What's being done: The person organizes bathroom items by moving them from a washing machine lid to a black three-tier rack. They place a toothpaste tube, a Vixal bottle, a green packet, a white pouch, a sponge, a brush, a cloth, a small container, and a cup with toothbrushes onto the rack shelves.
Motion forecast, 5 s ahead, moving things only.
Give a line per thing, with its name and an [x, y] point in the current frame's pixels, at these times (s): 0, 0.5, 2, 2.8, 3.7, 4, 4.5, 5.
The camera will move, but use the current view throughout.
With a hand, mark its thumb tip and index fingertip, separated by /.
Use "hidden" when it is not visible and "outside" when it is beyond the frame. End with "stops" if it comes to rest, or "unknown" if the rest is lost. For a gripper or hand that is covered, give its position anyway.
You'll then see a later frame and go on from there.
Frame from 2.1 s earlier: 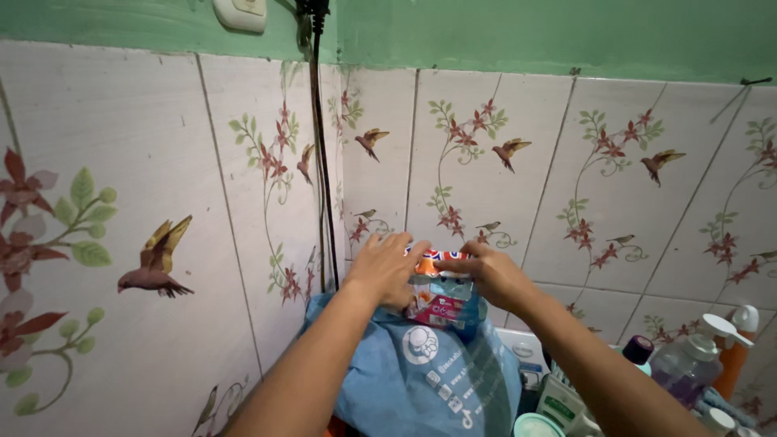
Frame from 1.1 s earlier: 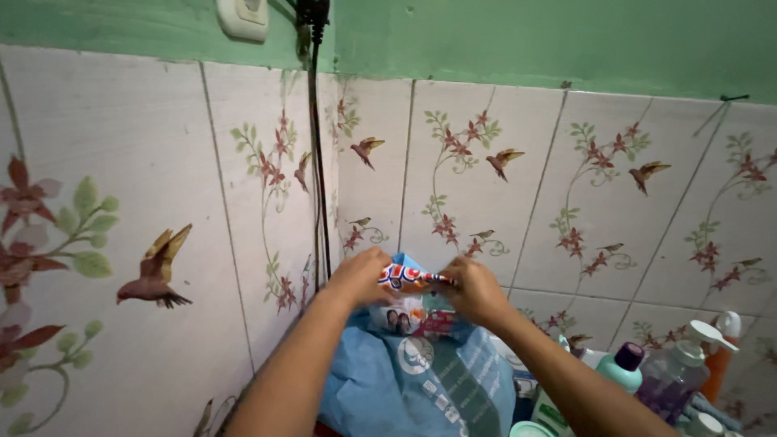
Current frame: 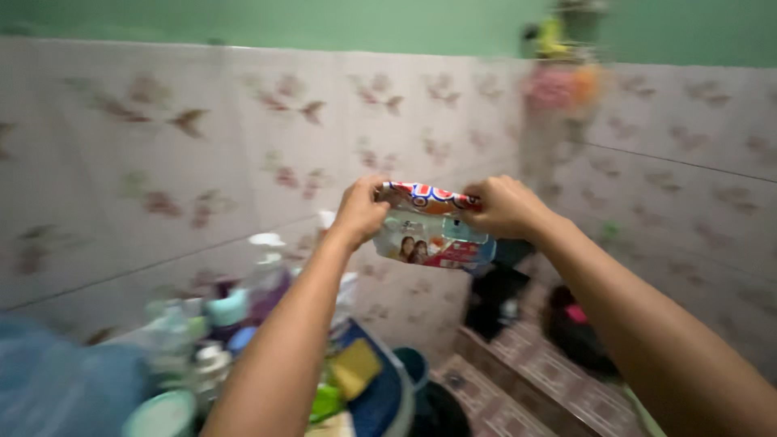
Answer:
colorful detergent refill pouch: [431, 227] [622, 244] [581, 205] [517, 274] [492, 308] [487, 307] [472, 309] [469, 306]
left hand: [385, 205]/[398, 187] [570, 214]/[577, 206] [539, 223]/[535, 206] [486, 289]/[485, 280] [464, 309]/[465, 305] [464, 309]/[463, 301] [457, 319]/[456, 316] [455, 320]/[450, 316]
right hand: [464, 216]/[465, 203] [628, 237]/[626, 228] [589, 211]/[580, 208] [532, 281]/[523, 275] [493, 305]/[493, 305] [489, 302]/[489, 302] [478, 313]/[476, 309] [475, 311]/[471, 308]

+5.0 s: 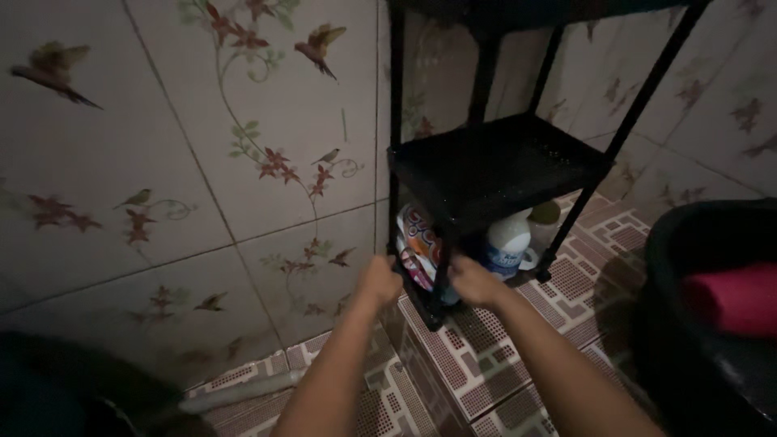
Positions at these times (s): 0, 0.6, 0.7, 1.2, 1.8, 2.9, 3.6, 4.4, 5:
colorful detergent refill pouch: [422, 252] [429, 272] [432, 273] [422, 291] stops
left hand: [391, 275]/[389, 262] [409, 267]/[407, 252] [413, 265]/[410, 245] [358, 124]/[351, 73] unknown
right hand: [449, 268]/[447, 258] [473, 293]/[457, 272] [474, 307]/[473, 297] [362, 103]/[355, 79] unknown

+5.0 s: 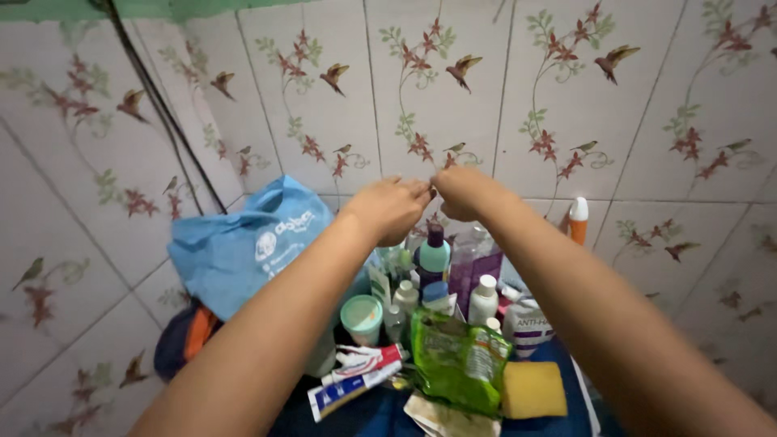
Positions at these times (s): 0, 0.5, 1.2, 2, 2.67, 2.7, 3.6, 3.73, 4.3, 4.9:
mint green Vixal bottle with purple cap: [433, 266] [438, 265] [431, 191] [419, 160] [426, 162] [428, 162] outside outside outside outside
left hand: [408, 214]/[422, 197] [392, 220]/[412, 200] [434, 207]/[406, 139] [443, 187]/[428, 165] [458, 180]/[426, 145] [461, 181]/[426, 146] outside outside outside outside
right hand: [450, 206]/[443, 196] [446, 241]/[448, 230] [441, 132]/[450, 123] [434, 86]/[449, 92] [439, 74]/[442, 90] [435, 82]/[442, 97] outside outside unknown

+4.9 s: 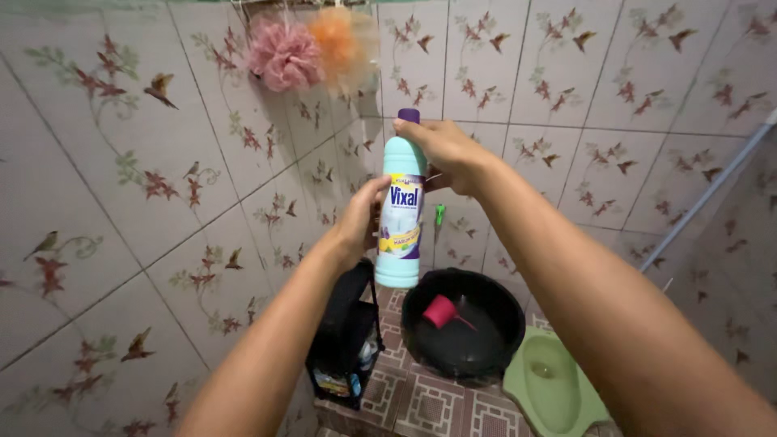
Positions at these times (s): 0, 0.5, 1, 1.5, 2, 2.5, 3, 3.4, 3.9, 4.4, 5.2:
mint green Vixal bottle with purple cap: [402, 206] [392, 203] [384, 241] [375, 288] [358, 324] [352, 327] [348, 329] [344, 332] [357, 334] [357, 334] hidden
left hand: [386, 178]/[410, 205] [377, 188]/[393, 204] [369, 245]/[378, 259] [354, 311]/[358, 314] [353, 341]/[354, 336] [355, 332]/[352, 328] [352, 330]/[354, 327] [348, 334]/[347, 328] [348, 323]/[349, 321] [348, 288]/[346, 292] [292, 207]/[286, 206]
right hand: [398, 124]/[396, 144] [379, 143]/[380, 154] [367, 206]/[368, 203] [364, 274]/[364, 268] [359, 317]/[357, 310] [350, 322]/[350, 310] [344, 318]/[345, 314] [353, 325]/[345, 319] [350, 317]/[346, 314] [343, 283]/[340, 284] [301, 172]/[279, 170]

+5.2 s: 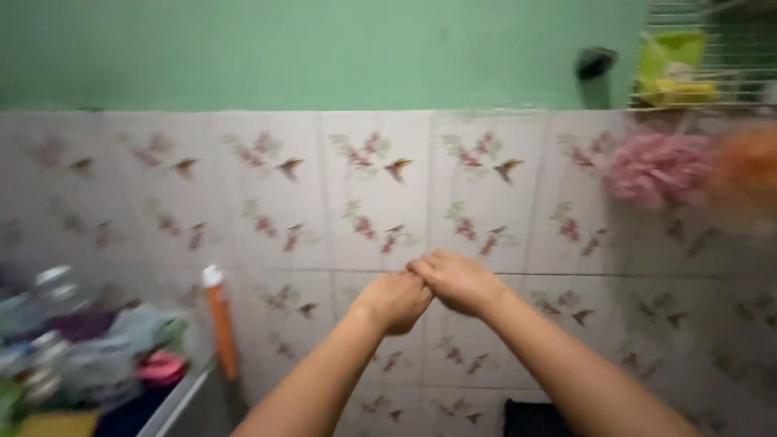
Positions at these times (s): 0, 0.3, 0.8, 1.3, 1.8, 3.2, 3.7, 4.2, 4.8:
white and purple Anti-Hair spout pouch: [100, 371] [100, 371] [100, 371] [100, 371] [100, 371] [100, 371] [100, 371] [116, 348] outside
left hand: [413, 303]/[416, 301] [332, 311]/[340, 304] [127, 395]/[139, 387] outside outside outside outside outside outside
right hand: [431, 282]/[414, 270] [352, 285]/[334, 276] [138, 365]/[122, 354] outside/[149, 418] outside/[146, 434] outside [138, 377]/[179, 338] [139, 317]/[151, 314] outside

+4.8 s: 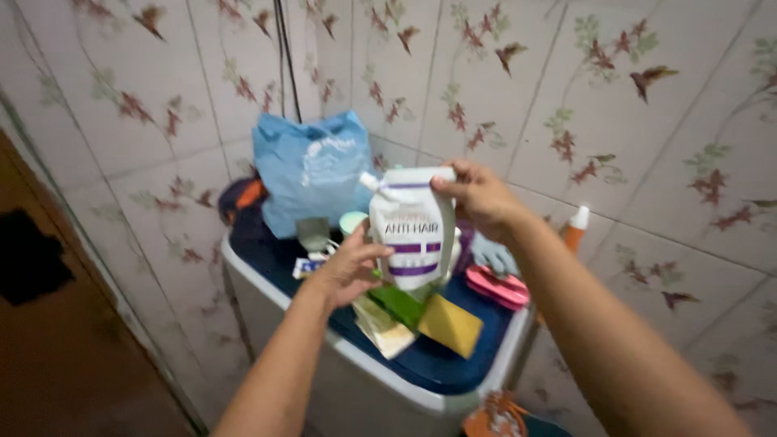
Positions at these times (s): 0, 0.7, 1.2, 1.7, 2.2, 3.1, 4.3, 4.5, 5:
white and purple Anti-Hair spout pouch: [412, 231] [270, 230] [248, 222] [264, 243] [255, 220] [282, 219] [619, 245] outside outside
green Ekonomi packet: [402, 303] [396, 284] [353, 219] [282, 219] [307, 237] [269, 259] [580, 297] outside outside
cream-colored flat sachets: [384, 328] [384, 328] [384, 328] [384, 328] [384, 328] [370, 314] [754, 323] outside outside
left hand: [388, 254]/[389, 228] [269, 220]/[287, 225] [247, 215]/[265, 220] [278, 236]/[294, 232] [300, 234]/[317, 234] [261, 256]/[268, 256] [549, 275]/[550, 273] [726, 355]/[718, 350] outside
right hand: [432, 180]/[428, 181] [426, 271]/[421, 260] [396, 205]/[397, 196] [334, 200]/[335, 189] [349, 213]/[354, 209] [371, 341]/[389, 325] outside outside outside

